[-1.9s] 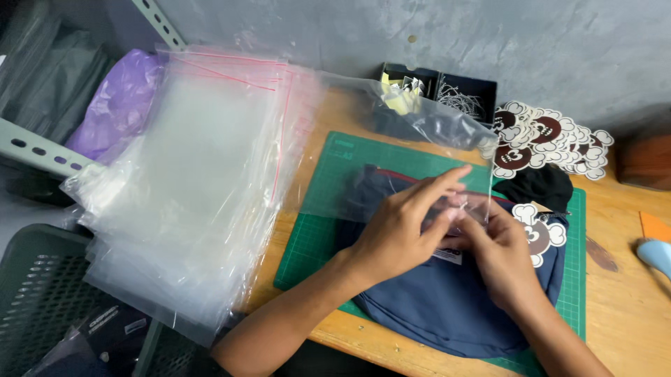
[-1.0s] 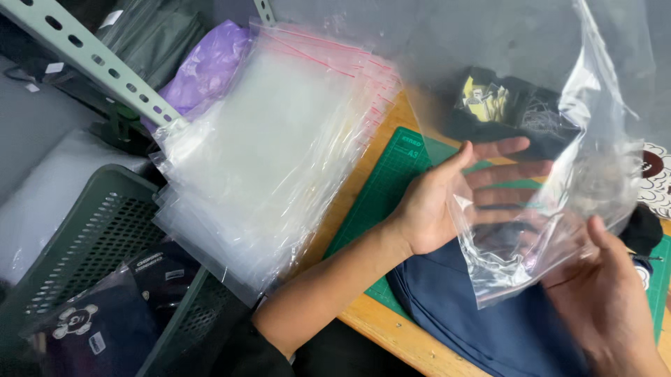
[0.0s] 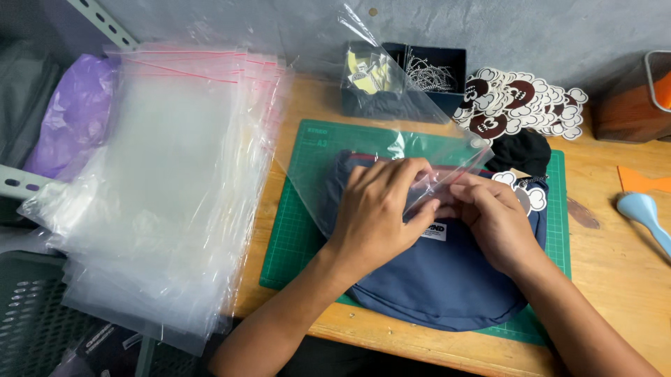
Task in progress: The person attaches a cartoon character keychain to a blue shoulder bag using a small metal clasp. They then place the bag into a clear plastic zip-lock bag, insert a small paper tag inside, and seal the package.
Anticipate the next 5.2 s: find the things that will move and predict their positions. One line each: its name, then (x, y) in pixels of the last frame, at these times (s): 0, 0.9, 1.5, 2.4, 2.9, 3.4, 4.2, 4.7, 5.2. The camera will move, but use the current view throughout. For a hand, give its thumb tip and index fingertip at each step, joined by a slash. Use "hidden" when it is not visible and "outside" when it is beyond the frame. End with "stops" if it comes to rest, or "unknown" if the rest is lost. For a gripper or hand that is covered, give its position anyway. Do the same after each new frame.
clear plastic zip-lock bag: (377, 136) (377, 140) (317, 128) (353, 127) (344, 154) (333, 162) (319, 173) (307, 182) (302, 183)
navy blue shoulder bag: (435, 246) (435, 246) (432, 239) (435, 242) (410, 222) (414, 234) (380, 216) (380, 226) (382, 228)
cartoon skull keychain: (521, 197) (521, 197) (521, 197) (515, 234) (485, 236) (499, 241) (501, 220) (496, 241) (501, 229)
left hand: (432, 205)/(428, 171) (382, 203)/(394, 219) (276, 193)/(260, 157) (318, 239)/(349, 215) (321, 264)/(330, 252) (358, 281)/(325, 244) (329, 283)/(329, 282) (336, 283)/(339, 274) (334, 284)/(340, 282)
right hand: (447, 183)/(430, 186) (438, 172)/(437, 198) (396, 190)/(403, 166) (425, 175)/(420, 138) (415, 150)/(410, 151) (417, 183)/(403, 157) (415, 151)/(419, 153) (415, 193)/(395, 150) (501, 216)/(479, 170)

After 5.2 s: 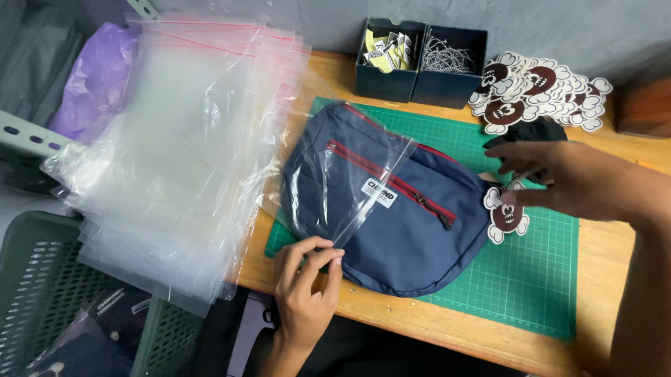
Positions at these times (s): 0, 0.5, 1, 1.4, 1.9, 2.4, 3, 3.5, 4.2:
navy blue shoulder bag: (386, 201) (379, 200) (376, 203) (381, 206) (365, 203) (353, 201) (348, 191) (354, 186) (354, 177)
cartoon skull keychain: (506, 213) (456, 198) (446, 207) (456, 218) (439, 214) (416, 198) (423, 188) (420, 195) (421, 183)
left hand: (334, 253)/(341, 251) (324, 251)/(344, 244) (323, 251)/(342, 244) (324, 253)/(347, 233) (349, 241)/(361, 233) (324, 242)/(342, 223) (311, 249)/(324, 240) (323, 249)/(335, 259) (326, 251)/(343, 252)
right hand: (508, 200)/(489, 153) (469, 192)/(465, 177) (438, 199)/(444, 175) (443, 207)/(422, 182) (427, 207)/(404, 187) (408, 193)/(386, 183) (418, 178)/(396, 135) (410, 190)/(400, 121) (414, 184)/(405, 139)

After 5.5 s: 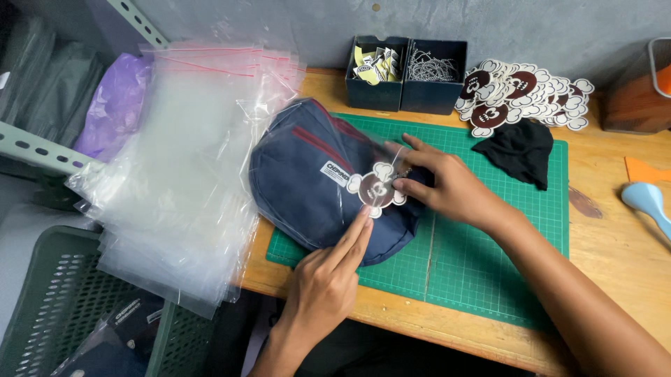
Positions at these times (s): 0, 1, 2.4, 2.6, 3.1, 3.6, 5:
clear plastic zip-lock bag: (309, 162) (319, 164) (358, 165) (364, 177) (367, 189) stops
navy blue shoulder bag: (333, 183) (335, 179) (352, 165) (362, 179) (361, 188) (365, 193) (363, 193)
cartoon skull keychain: (376, 190) (357, 192) (413, 158) (419, 160) (434, 175) stops
left hand: (339, 263)/(372, 221) (351, 257)/(380, 223) (416, 266)/(458, 222) (442, 269)/(469, 222) (428, 209)/(414, 138) (439, 226)/(427, 146) (435, 222)/(420, 154)
right hand: (395, 186)/(395, 175) (398, 164)/(393, 131) (425, 146)/(406, 158) (441, 145)/(424, 154) (447, 174)/(446, 171) (457, 174)/(453, 182) (450, 186)/(451, 182)

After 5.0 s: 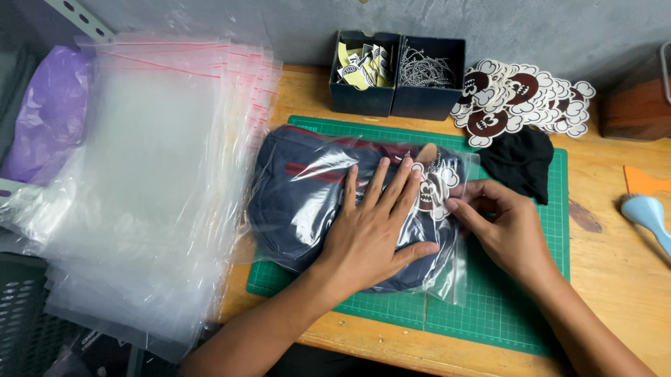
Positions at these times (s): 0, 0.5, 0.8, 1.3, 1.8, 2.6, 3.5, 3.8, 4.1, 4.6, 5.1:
black logo paper tag: hidden hidden hidden hidden hidden hidden (324, 138) (331, 134) (335, 133) (345, 138) (383, 203)
black logo paper tag: hidden hidden hidden hidden hidden hidden hidden hidden hidden (344, 96) (405, 194)
left hand: (437, 248)/(419, 172) (440, 243)/(421, 176) (449, 250)/(433, 173) (454, 261)/(435, 181) (372, 173)/(373, 160) (359, 162)/(363, 146) (291, 134)/(321, 112) (291, 132)/(328, 111) (297, 131)/(336, 116) (305, 132)/(349, 117) (399, 194)/(395, 217)
right hand: (449, 204)/(450, 198) (456, 199)/(464, 197) (462, 202)/(470, 200) (458, 200)/(469, 209) (414, 81)/(410, 74) (372, 51)/(380, 45) (340, 101)/(340, 99) (365, 55)/(368, 56) (374, 48)/(381, 48) (366, 94)/(365, 92) (429, 205)/(419, 174)

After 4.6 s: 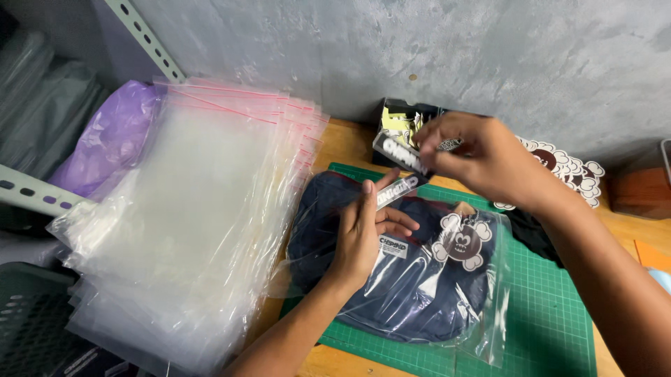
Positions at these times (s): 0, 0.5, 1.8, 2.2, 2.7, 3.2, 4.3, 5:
navy blue shoulder bag: (391, 258) (391, 258) (391, 258) (391, 258) (391, 258) (396, 255) (414, 274) (429, 270)
black logo paper tag: (397, 190) (436, 251) hidden hidden hidden hidden (456, 293) (475, 288)
black logo paper tag: (403, 154) (447, 245) hidden hidden hidden hidden (431, 273) (452, 270)
left hand: (364, 180)/(397, 171) (451, 244)/(444, 265) (490, 285)/(486, 286) (489, 283)/(487, 284) (492, 286)/(488, 280) (506, 327)/(512, 261) (489, 242)/(472, 223) (512, 216)/(527, 193)
right hand: (427, 155)/(424, 154) (470, 258)/(462, 228) (466, 292)/(452, 268) (476, 288)/(465, 274) (507, 294)/(491, 297) (507, 253)/(494, 246) (502, 281)/(497, 261) (504, 287)/(507, 289)

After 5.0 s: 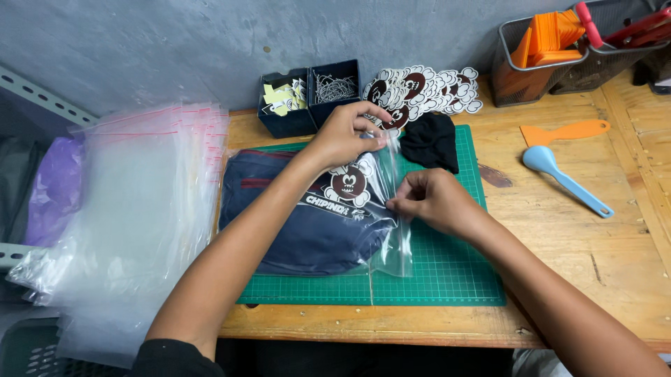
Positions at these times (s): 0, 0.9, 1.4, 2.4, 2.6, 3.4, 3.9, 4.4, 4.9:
cartoon skull keychain: (348, 183) (358, 185) (364, 193) (369, 195) (371, 196) (363, 183) (357, 182) (364, 187) (362, 185)
black logo paper tag: (354, 215) (358, 215) (360, 224) (365, 224) (368, 224) (362, 209) stops
black logo paper tag: (328, 205) (335, 211) (338, 217) (343, 218) (346, 218) (341, 206) (331, 203) (339, 208) (338, 205)
left hand: (384, 143)/(392, 118) (395, 142)/(401, 139) (402, 149)/(408, 149) (404, 147)/(408, 146) (404, 146)/(409, 146) (388, 122)/(391, 122) (387, 146)/(391, 132) (396, 146)/(401, 133) (392, 142)/(397, 131)
right hand: (390, 206)/(394, 208) (401, 197)/(412, 215) (410, 158)/(411, 163) (407, 157)/(407, 157) (410, 156)/(410, 157) (404, 182)/(401, 181) (403, 177)/(399, 183) (405, 169)/(406, 174) (406, 173)/(404, 180)

